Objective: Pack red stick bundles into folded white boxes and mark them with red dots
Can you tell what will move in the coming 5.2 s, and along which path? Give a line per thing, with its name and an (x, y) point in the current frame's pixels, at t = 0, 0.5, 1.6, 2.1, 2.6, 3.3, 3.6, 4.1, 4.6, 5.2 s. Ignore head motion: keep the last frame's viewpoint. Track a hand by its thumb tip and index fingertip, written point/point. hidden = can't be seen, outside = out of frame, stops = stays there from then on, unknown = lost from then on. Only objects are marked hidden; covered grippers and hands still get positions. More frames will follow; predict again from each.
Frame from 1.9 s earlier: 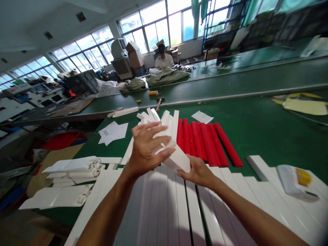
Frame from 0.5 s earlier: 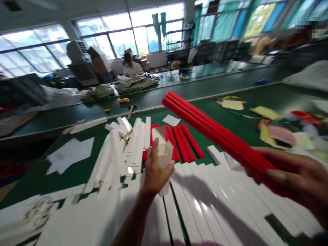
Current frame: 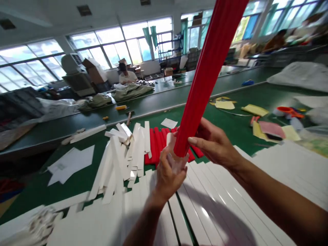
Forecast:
long white carton box: (177, 163) (167, 165) (157, 169) (162, 172) (164, 162) (162, 166) (162, 165) (168, 163) (173, 166) (173, 167)
red stick bundle: (210, 65) (195, 91) (150, 167) hidden hidden hidden hidden hidden hidden hidden
left hand: (180, 166)/(166, 148) (173, 167)/(158, 150) (169, 169)/(145, 154) (152, 165)/(154, 150) (155, 159)/(159, 148) (159, 156)/(162, 145) (161, 158)/(165, 148) (164, 161)/(169, 149) (165, 162)/(173, 151) (165, 163)/(172, 151)
right hand: (190, 139)/(185, 125) (173, 152)/(169, 140) (169, 164)/(159, 152) (167, 154)/(161, 152) (166, 150)/(162, 152) (157, 165)/(159, 143) (159, 165)/(158, 143) (160, 169)/(159, 143) (238, 154)/(238, 155) (235, 157)/(233, 159)

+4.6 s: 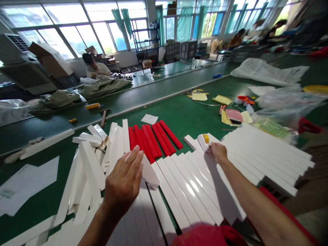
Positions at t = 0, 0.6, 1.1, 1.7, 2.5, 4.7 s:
long white carton box: (148, 171) (148, 172) (140, 175) (141, 165) (135, 170) outside
small dot sticker: hidden hidden (198, 161) (142, 157) hidden hidden
left hand: (140, 166)/(146, 153) (139, 167)/(145, 154) (140, 164)/(141, 151) (145, 165)/(132, 147) (143, 167)/(114, 161) outside
right hand: (212, 141)/(212, 143) (210, 144)/(209, 146) (194, 149)/(201, 151) (138, 158)/(147, 152) unknown

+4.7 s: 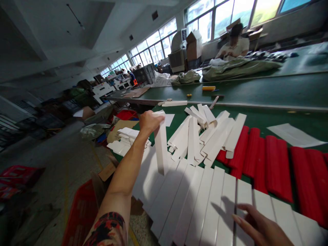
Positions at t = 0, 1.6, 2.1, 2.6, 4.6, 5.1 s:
long white carton box: (161, 143) outside outside outside outside outside
left hand: (162, 117)/(156, 117) (287, 175)/(268, 158) outside unknown
right hand: (235, 214)/(234, 210) (295, 193)/(272, 197) unknown

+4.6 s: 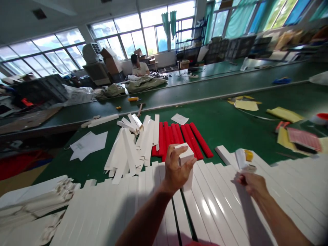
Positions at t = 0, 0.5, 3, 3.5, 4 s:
long white carton box: (187, 164) (193, 154) hidden hidden hidden
long white carton box: (129, 152) (129, 152) (127, 146) (150, 152) (193, 191)
small dot sticker: (237, 177) (200, 152) hidden hidden hidden
left hand: (195, 159)/(188, 150) (197, 155)/(197, 144) (134, 154)/(130, 155) (143, 152)/(147, 157) (188, 180)/(191, 178)
right hand: (230, 163)/(239, 169) (202, 150)/(204, 152) unknown

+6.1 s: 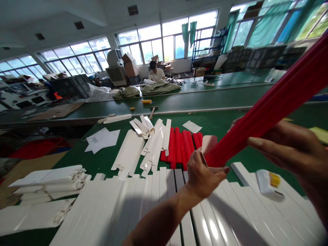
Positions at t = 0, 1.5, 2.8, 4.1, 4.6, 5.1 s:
long white carton box: (209, 164) (206, 160) (204, 160) (224, 165) (217, 164) (207, 163)
small dot sticker: hidden hidden hidden hidden (263, 197) (237, 166)
left hand: (227, 168)/(204, 151) (195, 156)/(196, 149) (200, 156)/(204, 146) (201, 159)/(216, 150) (199, 158)/(212, 150) (202, 157)/(206, 139)
right hand: (247, 141)/(241, 129) (207, 151)/(203, 152) (190, 161)/(198, 141) (278, 183)/(275, 185) (274, 191)/(275, 195) (233, 166)/(234, 168)

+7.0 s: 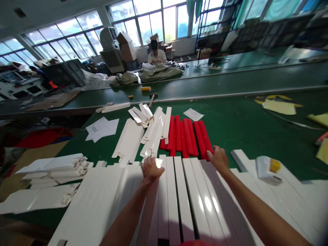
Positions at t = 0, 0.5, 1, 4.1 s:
long white carton box: (151, 198) (140, 202) (140, 202) hidden
long white carton box: (132, 141) (131, 139) (130, 140) (212, 152)
red stick bundle: (206, 139) (205, 138) (204, 137) outside
left hand: (160, 169)/(155, 159) (136, 152)/(130, 150) (130, 148)/(127, 144) (220, 164)/(192, 135)

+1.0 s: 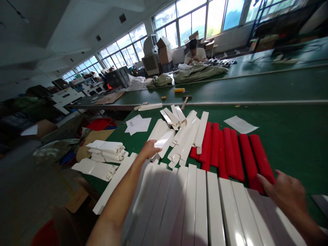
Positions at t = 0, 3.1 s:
long white carton box: (163, 142) (296, 196)
left hand: (161, 149)/(159, 145) (304, 216)/(250, 156)

